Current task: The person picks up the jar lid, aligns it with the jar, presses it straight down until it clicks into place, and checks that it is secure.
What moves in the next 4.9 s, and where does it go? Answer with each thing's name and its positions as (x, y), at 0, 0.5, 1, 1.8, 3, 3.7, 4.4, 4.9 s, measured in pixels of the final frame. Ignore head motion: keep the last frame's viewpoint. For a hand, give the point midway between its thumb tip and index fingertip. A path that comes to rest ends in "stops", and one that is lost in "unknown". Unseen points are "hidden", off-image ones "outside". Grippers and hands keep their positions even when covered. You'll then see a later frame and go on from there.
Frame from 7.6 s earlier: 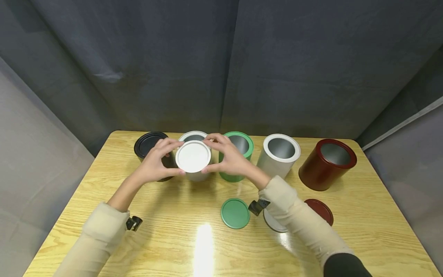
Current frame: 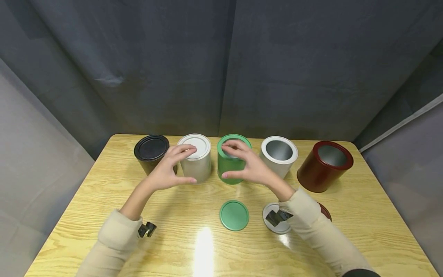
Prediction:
left hand: (203, 165) (207, 170) (212, 177) (219, 188) (228, 202) (230, 209) (232, 210) (234, 211)
right hand: (228, 160) (235, 166) (241, 175) (250, 188) (251, 206) (249, 208) (247, 211) (246, 211)

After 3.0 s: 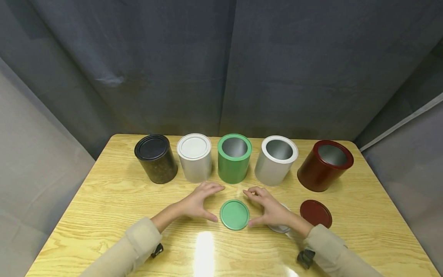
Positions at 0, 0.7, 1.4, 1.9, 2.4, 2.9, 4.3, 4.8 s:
green jar lid: (235, 215) (235, 215) (235, 215) (235, 215) (235, 215) (236, 214) (238, 208) (239, 203)
left hand: (228, 201) (231, 209) (233, 210) (235, 210) (236, 209) (236, 209) (236, 203) (236, 199)

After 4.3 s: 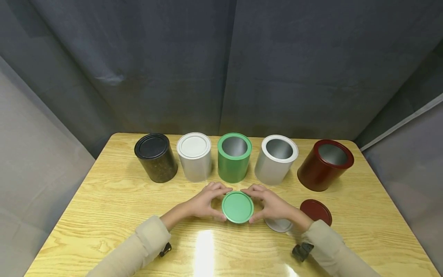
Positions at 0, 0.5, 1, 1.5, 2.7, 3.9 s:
green jar lid: (237, 207) (239, 202) (239, 196) (239, 190) (239, 174) (237, 154)
left hand: (236, 202) (236, 198) (235, 194) (237, 189) (237, 173) (236, 154)
right hand: (250, 204) (252, 200) (252, 195) (252, 189) (253, 174) (251, 155)

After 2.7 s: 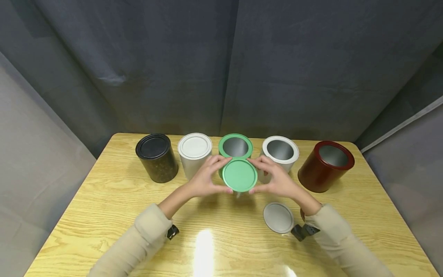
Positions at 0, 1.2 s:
green jar lid: (240, 175) (238, 155)
left hand: (238, 174) (237, 155)
right hand: (254, 175) (252, 155)

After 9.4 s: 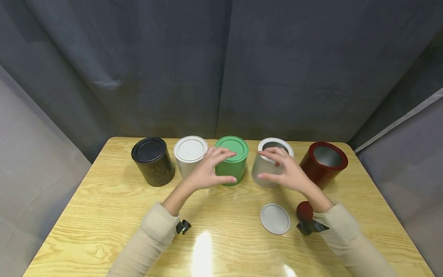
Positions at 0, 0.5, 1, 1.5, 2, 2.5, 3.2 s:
left hand: (242, 167) (248, 172) (256, 178) (266, 190) (272, 201) (275, 208) (275, 212)
right hand: (265, 164) (274, 170) (285, 177) (295, 186) (297, 195) (296, 203) (290, 212)

